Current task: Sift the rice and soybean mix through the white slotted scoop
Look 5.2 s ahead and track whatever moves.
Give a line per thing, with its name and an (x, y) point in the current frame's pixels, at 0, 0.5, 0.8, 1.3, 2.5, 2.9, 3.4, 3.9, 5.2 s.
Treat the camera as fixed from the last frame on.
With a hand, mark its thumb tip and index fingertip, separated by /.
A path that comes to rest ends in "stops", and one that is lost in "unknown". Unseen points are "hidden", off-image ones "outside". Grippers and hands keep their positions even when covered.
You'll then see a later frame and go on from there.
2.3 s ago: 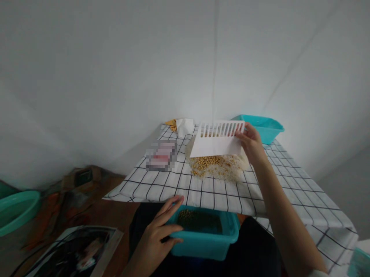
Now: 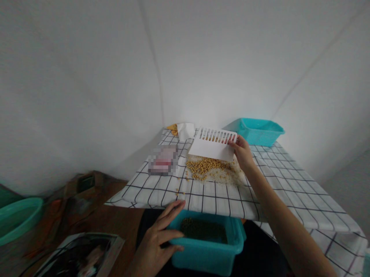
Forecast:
white slotted scoop: (213, 145) (211, 146) (198, 160) (199, 170) (206, 171) (226, 137) (219, 148) (216, 149) (211, 154)
left hand: (178, 241)/(182, 245) (173, 240)/(178, 241) (175, 240)/(178, 241) (175, 239)/(178, 239) stops
right hand: (228, 142)/(231, 140) (226, 142)/(228, 141) (213, 152)/(215, 149) (212, 157)/(214, 155) (217, 156)/(219, 153) (241, 137)/(243, 137) (232, 143)/(234, 142) (229, 144)/(231, 143) (223, 147)/(226, 146)

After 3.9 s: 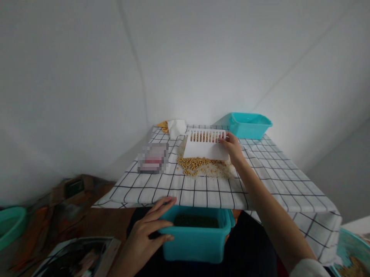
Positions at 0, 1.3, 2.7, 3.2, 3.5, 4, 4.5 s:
white slotted scoop: (206, 145) (201, 150) (197, 153) (195, 158) (195, 159) (195, 163) (194, 165)
right hand: (219, 139)/(221, 137) (213, 142)/(216, 140) (209, 144)/(212, 142) (207, 148)/(210, 145) (206, 149)/(209, 146) (206, 150)/(208, 146) (205, 151)/(207, 149)

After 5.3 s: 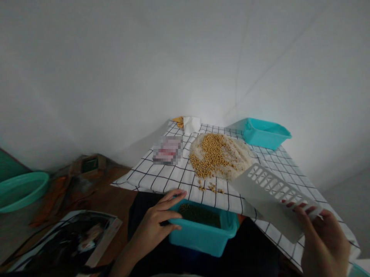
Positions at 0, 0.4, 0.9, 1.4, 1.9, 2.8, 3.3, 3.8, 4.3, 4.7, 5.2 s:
white slotted scoop: (274, 199) (256, 201) (249, 199) (254, 199) (249, 196) (233, 192) (244, 188) (233, 189) (239, 187) (241, 190) (246, 187)
right hand: (297, 208)/(306, 214) (273, 207)/(279, 209) (269, 208)/(276, 212) (276, 211)/(284, 217) (269, 203)/(277, 209) (254, 197)/(261, 201) (267, 196)/(275, 203) (254, 194)/(262, 199) (257, 194)/(265, 200) (260, 199)/(268, 203) (265, 195)/(274, 202)

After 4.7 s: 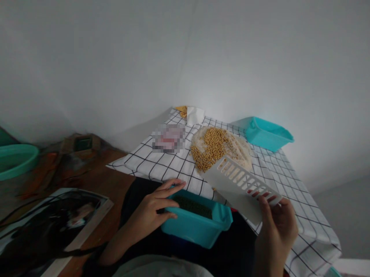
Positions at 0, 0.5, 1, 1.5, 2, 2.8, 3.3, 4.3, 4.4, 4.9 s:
white slotted scoop: (242, 187) (247, 184) (240, 174) (239, 181) (241, 185) (244, 189) (241, 189) (258, 185) (263, 178) (248, 160)
right hand: (261, 198)/(268, 202) (267, 195)/(275, 202) (260, 184)/(265, 188) (260, 189)/(266, 195) (263, 194)/(268, 199) (265, 198)/(272, 207) (263, 198)/(268, 205) (278, 197)/(288, 205) (283, 190)/(292, 198) (261, 163)/(267, 168)

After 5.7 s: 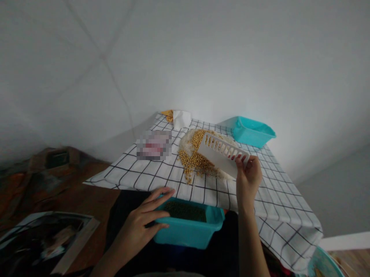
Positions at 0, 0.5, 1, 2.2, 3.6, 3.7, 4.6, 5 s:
white slotted scoop: (223, 155) (223, 165) (259, 191) (245, 192) (238, 194) (238, 195) (225, 191) (211, 187)
right hand: (237, 158)/(241, 163) (242, 169)/(246, 173) (280, 201)/(288, 209) (265, 203)/(272, 209) (258, 205)/(263, 210) (258, 206)/(264, 212) (245, 198)/(249, 202) (230, 189)/(234, 194)

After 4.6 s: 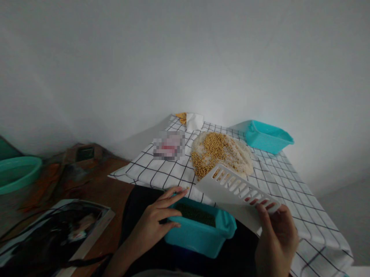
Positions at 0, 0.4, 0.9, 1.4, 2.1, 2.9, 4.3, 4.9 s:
white slotted scoop: (238, 195) (224, 189) (256, 195) (258, 183) (240, 182) (255, 198) (258, 208) (255, 209)
right hand: (259, 205)/(264, 210) (244, 194)/(248, 199) (277, 206)/(287, 216) (275, 189)/(282, 198) (261, 190)/(266, 196) (276, 208)/(283, 217) (280, 219)/(290, 228) (277, 219)/(287, 226)

